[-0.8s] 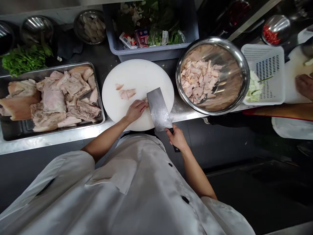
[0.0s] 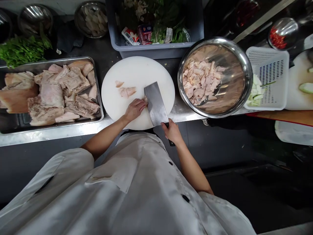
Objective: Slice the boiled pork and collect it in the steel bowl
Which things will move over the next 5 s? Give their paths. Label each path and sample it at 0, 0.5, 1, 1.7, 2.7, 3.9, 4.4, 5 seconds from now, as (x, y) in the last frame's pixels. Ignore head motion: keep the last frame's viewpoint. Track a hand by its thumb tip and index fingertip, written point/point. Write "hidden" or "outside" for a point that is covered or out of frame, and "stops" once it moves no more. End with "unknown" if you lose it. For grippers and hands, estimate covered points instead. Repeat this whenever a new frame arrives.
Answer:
steel cleaver with black handle: (156, 106) (153, 103) (156, 116) (164, 113) (160, 112) (169, 119) (161, 105) (161, 111)
small chunk of boiled pork: (145, 101) (145, 102) (143, 98) (148, 101) (148, 101) (151, 103) (149, 101) (149, 102)
left hand: (145, 106)/(147, 106) (145, 106)/(147, 106) (141, 99)/(143, 98) (147, 104)/(149, 104) (148, 105)/(149, 105) (146, 99)/(146, 100) (147, 104)/(149, 104) (148, 105)/(150, 105)
right hand: (162, 124)/(163, 125) (159, 123)/(160, 124) (161, 130)/(162, 131) (168, 130)/(171, 131) (165, 125)/(168, 128) (176, 134)/(177, 136) (168, 122)/(172, 123) (166, 124)/(169, 125)

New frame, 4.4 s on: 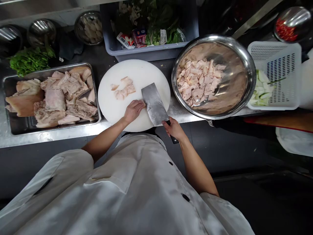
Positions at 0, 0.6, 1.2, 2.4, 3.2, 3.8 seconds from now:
steel cleaver with black handle: (156, 106) (156, 113) (152, 107) (167, 123) (135, 98) (184, 125)
small pile of pork slices: (124, 88) (124, 88) (124, 88) (126, 88) (127, 82) hidden
left hand: (142, 106)/(145, 106) (143, 106)/(145, 107) (143, 106)/(146, 107) (126, 94)/(128, 93) (136, 91)/(133, 82) (174, 69)/(178, 65)
right hand: (163, 124)/(167, 125) (161, 126)/(165, 127) (158, 124)/(162, 126) (168, 139)/(172, 142) (138, 116)/(140, 117) (181, 143)/(178, 144)

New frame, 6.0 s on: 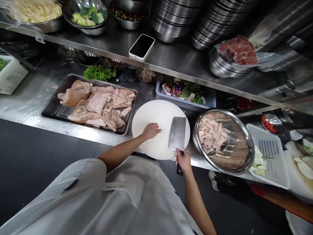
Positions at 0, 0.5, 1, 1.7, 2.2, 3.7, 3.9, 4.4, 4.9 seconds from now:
steel cleaver with black handle: (178, 135) (180, 150) (174, 127) (183, 150) (182, 154) (169, 150) (167, 142) (163, 137) (174, 154)
thin strip of boiled pork: (158, 130) (155, 131) (162, 116) (167, 125) (169, 119) (164, 117) stops
thick strip of boiled pork: hidden hidden hidden (159, 131) (162, 139) (158, 138) (158, 138) (169, 140) (162, 139)
right hand: (175, 144)/(176, 148) (181, 167)/(180, 169) (183, 143)/(185, 141) (183, 167)/(183, 168) (183, 170)/(181, 172) (169, 163)/(171, 166) (167, 161)/(170, 164) (164, 155)/(166, 156) (174, 168)/(175, 171)

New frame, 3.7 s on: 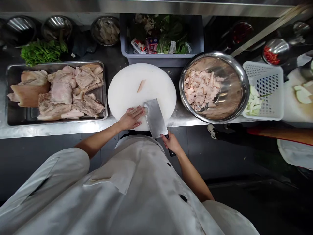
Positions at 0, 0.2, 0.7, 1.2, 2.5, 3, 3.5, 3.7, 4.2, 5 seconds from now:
steel cleaver with black handle: (156, 119) (152, 112) (147, 109) (162, 122) (151, 113) (167, 132) (163, 117) (161, 116) (158, 111) (169, 135)
thick strip of boiled pork: (143, 111) (143, 111) (155, 109) (147, 110) (145, 108) (151, 110) stops
left hand: (140, 122)/(145, 113) (140, 122)/(145, 112) (138, 105)/(140, 103) (143, 125)/(149, 112) (143, 120)/(147, 111) (138, 102)/(141, 100) (146, 122)/(151, 111) (146, 122)/(151, 111) (147, 121)/(152, 111) (143, 99)/(141, 91)
right hand: (158, 132)/(162, 134) (157, 130)/(160, 132) (152, 125)/(155, 126) (164, 135)/(166, 137) (155, 130)/(158, 132) (174, 146)/(177, 147) (166, 134)/(168, 137) (164, 132)/(168, 135) (160, 129)/(164, 132) (176, 149)/(178, 150)

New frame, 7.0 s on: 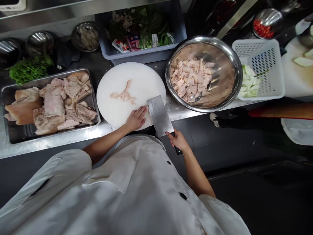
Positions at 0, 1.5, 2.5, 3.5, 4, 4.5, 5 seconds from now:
steel cleaver with black handle: (161, 117) (158, 121) (125, 100) (149, 109) (138, 90) stops
small pile of pork slices: (122, 96) (122, 96) (117, 90) hidden hidden hidden hidden
left hand: (145, 119)/(148, 109) (146, 111)/(148, 109) (127, 95)/(122, 88) (93, 89)/(93, 86) (90, 92)/(88, 87) (90, 98)/(88, 95) (95, 91)/(93, 83)
right hand: (165, 133)/(169, 135) (164, 135)/(168, 136) (130, 115)/(132, 117) (159, 124)/(161, 122) (144, 106)/(148, 107) stops

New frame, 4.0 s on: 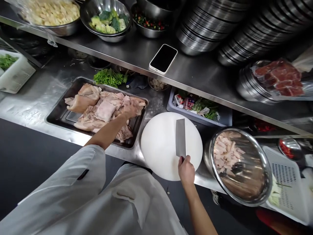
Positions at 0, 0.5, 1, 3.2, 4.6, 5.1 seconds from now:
steel cleaver with black handle: (181, 139) (180, 139) (181, 139) (184, 142) (192, 161) (199, 180)
long strip of boiled pork: hidden hidden hidden hidden (167, 133) (184, 148)
left hand: (137, 114)/(138, 109) (136, 119)/(135, 115) (141, 115)/(142, 108) (177, 144)/(180, 138) (158, 134)/(154, 132) (173, 150)/(174, 148)
right hand: (181, 157)/(184, 160) (181, 157)/(183, 160) (181, 157)/(183, 160) (183, 160)/(184, 158) (199, 181)/(197, 175) (204, 204)/(201, 205)

